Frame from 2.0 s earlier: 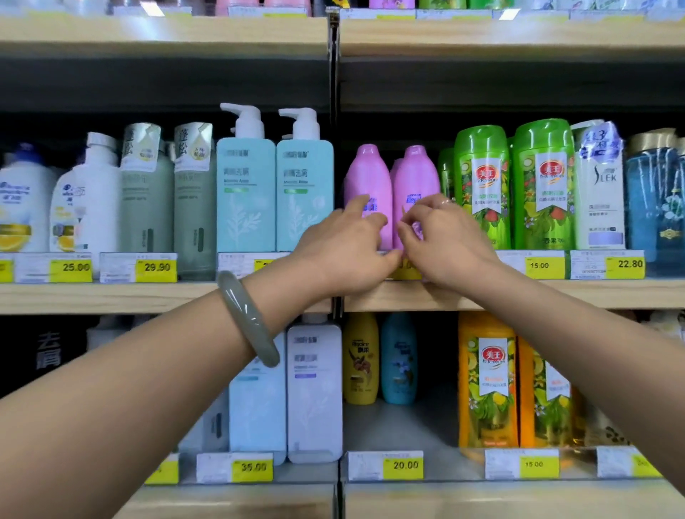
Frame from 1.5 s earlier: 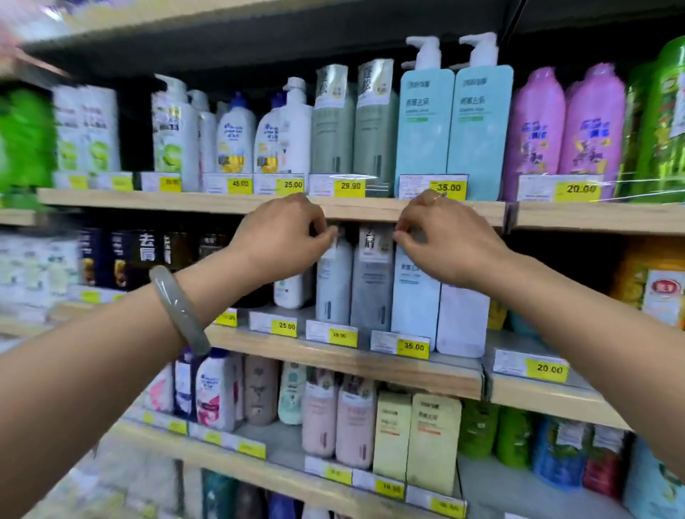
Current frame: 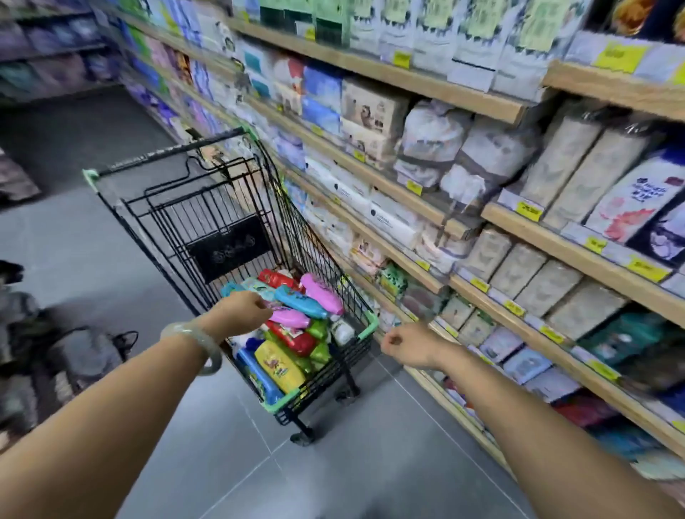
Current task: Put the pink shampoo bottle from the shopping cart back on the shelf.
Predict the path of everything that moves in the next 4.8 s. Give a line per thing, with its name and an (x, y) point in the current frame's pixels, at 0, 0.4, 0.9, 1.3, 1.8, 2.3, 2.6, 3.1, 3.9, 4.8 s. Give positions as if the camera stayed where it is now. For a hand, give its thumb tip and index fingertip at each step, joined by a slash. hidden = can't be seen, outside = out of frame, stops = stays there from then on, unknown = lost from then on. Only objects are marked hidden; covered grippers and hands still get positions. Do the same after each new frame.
pink shampoo bottle: (288, 318) (288, 318) (288, 318) (286, 316) (259, 324) (261, 303) (312, 308) (551, 377) outside hidden
pink shampoo bottle: (322, 294) (322, 294) (322, 294) (322, 295) (315, 296) (322, 313) (353, 346) outside hidden hidden
left hand: (270, 309)/(260, 319) (266, 288)/(263, 297) (275, 290)/(271, 290) (276, 315)/(275, 307) (252, 334)/(252, 323) (268, 311)/(262, 306) (315, 318)/(308, 307) (547, 418)/(544, 386) outside unknown
right hand: (385, 348)/(393, 359) (342, 294)/(340, 299) (329, 303)/(328, 311) (333, 302)/(337, 315) (318, 307)/(320, 314) (324, 312)/(337, 316) (356, 338)/(372, 344) outside unknown

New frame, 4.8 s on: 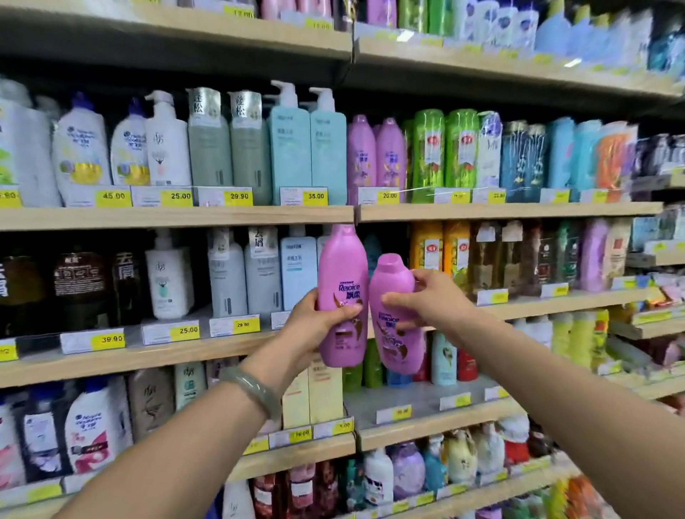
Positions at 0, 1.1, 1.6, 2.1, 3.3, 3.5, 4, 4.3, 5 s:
pink shampoo bottle: (342, 295) (385, 129) (378, 149) (376, 154) (379, 156) (380, 157) (380, 157) (382, 158) (383, 172)
pink shampoo bottle: (396, 314) (424, 139) (408, 156) (403, 159) (402, 160) (403, 160) (401, 161) (402, 161) (399, 182)
left hand: (361, 311)/(346, 296) (391, 148)/(370, 123) (385, 164)/(359, 142) (376, 169)/(355, 140) (379, 176)/(360, 154) (379, 176)/(362, 156) (385, 186)/(373, 171) (384, 187)/(372, 173) (207, 266)/(187, 261)
right hand: (382, 299)/(390, 287) (422, 124)/(426, 109) (405, 126)/(419, 127) (396, 125)/(410, 130) (390, 177)/(413, 142) (393, 178)/(416, 139) (397, 182)/(392, 149) (396, 180)/(394, 150) (285, 279)/(292, 282)

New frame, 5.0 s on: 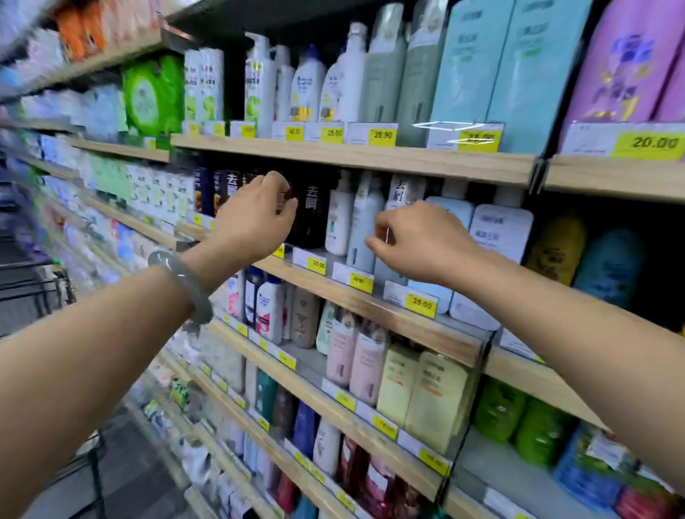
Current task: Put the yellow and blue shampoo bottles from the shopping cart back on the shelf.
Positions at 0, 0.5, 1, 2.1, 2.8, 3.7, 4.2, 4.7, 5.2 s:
yellow shampoo bottle: hidden outside outside outside outside outside outside (35, 322) (68, 293)
blue shampoo bottle: hidden (45, 408) (45, 408) (45, 408) (45, 406) (24, 396) (35, 355) (35, 335) (1, 350)
left hand: (294, 195)/(286, 188) (51, 284)/(39, 297) outside outside outside outside outside (32, 331)/(44, 338) (49, 311)/(68, 305)
right hand: (367, 234)/(381, 242) (166, 303)/(182, 317) (117, 386)/(119, 391) (36, 389)/(37, 397) (58, 409)/(72, 419) (28, 404)/(51, 397) (45, 356)/(66, 347) (63, 323)/(103, 315) (58, 334)/(96, 333)

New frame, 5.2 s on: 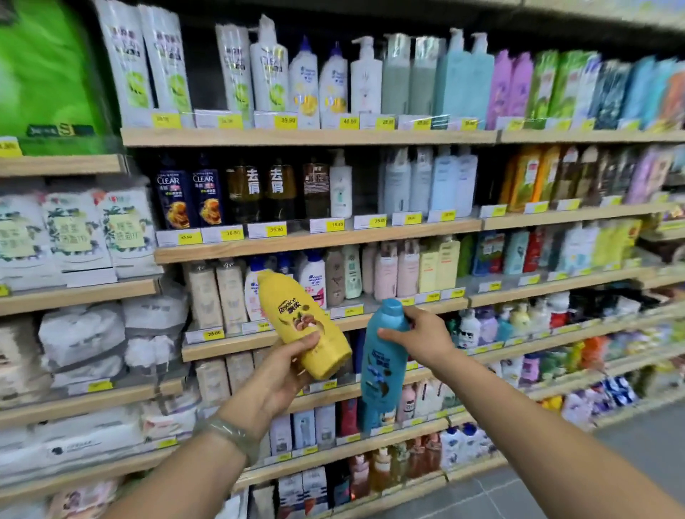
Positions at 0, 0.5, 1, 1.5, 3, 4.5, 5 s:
yellow shampoo bottle: (303, 324) (434, 283) (503, 243) (510, 175) (493, 178) stops
blue shampoo bottle: (384, 356) (522, 317) (573, 261) (551, 181) (514, 182) (505, 183) (510, 180)
left hand: (321, 340)/(317, 331) (468, 295)/(439, 285) (521, 240)/(497, 236) (524, 182)/(507, 169) (498, 184)/(479, 173) (503, 199)/(481, 182) (505, 205)/(491, 193)
right hand: (378, 330)/(388, 313) (509, 295)/(512, 283) (564, 239)/(567, 233) (560, 167)/(565, 159) (513, 161)/(520, 157) (512, 174)/(519, 159) (512, 193)/(505, 195)

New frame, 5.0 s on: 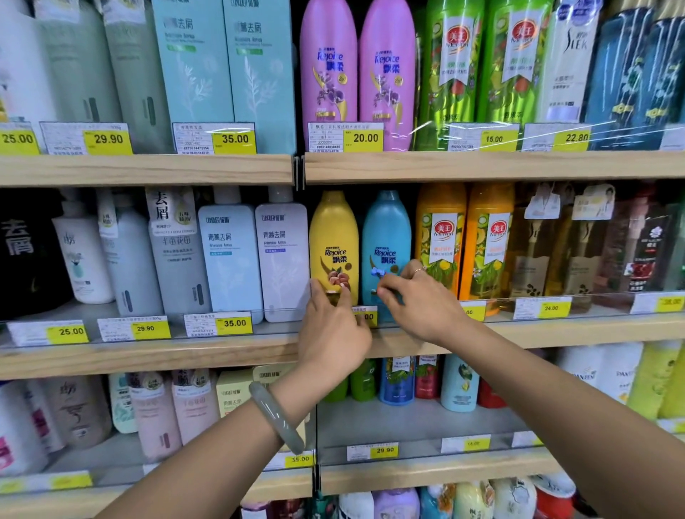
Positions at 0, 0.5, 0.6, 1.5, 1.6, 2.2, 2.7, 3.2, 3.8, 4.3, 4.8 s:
blue shampoo bottle: (386, 254) (383, 250) (383, 249) (377, 240) stops
left hand: (360, 312)/(345, 279) (358, 315)/(344, 279) (359, 311)/(344, 278) (353, 297)/(341, 279) (353, 296)/(340, 278) (339, 288)/(340, 275) (72, 453)/(79, 469) outside unknown
right hand: (378, 286)/(378, 284) (375, 284)/(374, 284) (374, 283)/(373, 283) (368, 281)/(365, 276) (368, 280)/(365, 276) (353, 268)/(355, 272) (146, 405)/(160, 412) outside outside outside unknown

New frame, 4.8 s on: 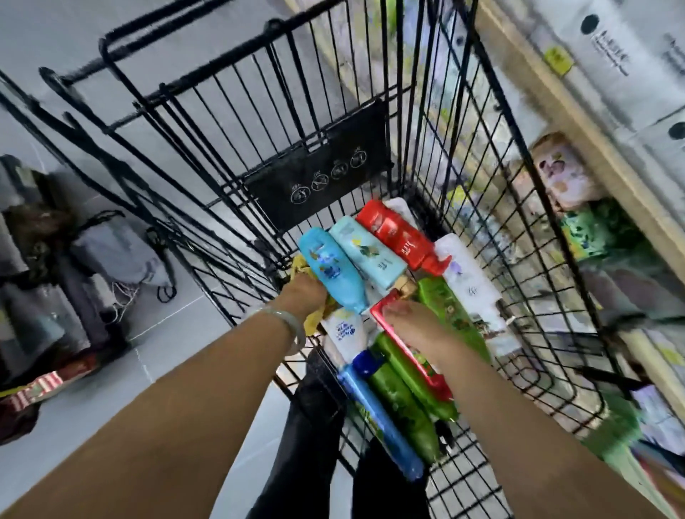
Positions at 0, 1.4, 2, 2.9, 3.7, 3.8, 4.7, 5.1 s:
yellow shampoo bottle: (307, 291) (324, 278) (532, 464) hidden hidden hidden hidden hidden
blue shampoo bottle: (333, 269) (387, 289) outside hidden hidden hidden hidden hidden
left hand: (319, 283)/(312, 284) (336, 296)/(307, 282) outside unknown
right hand: (384, 312)/(384, 317) (386, 290)/(411, 286) outside unknown

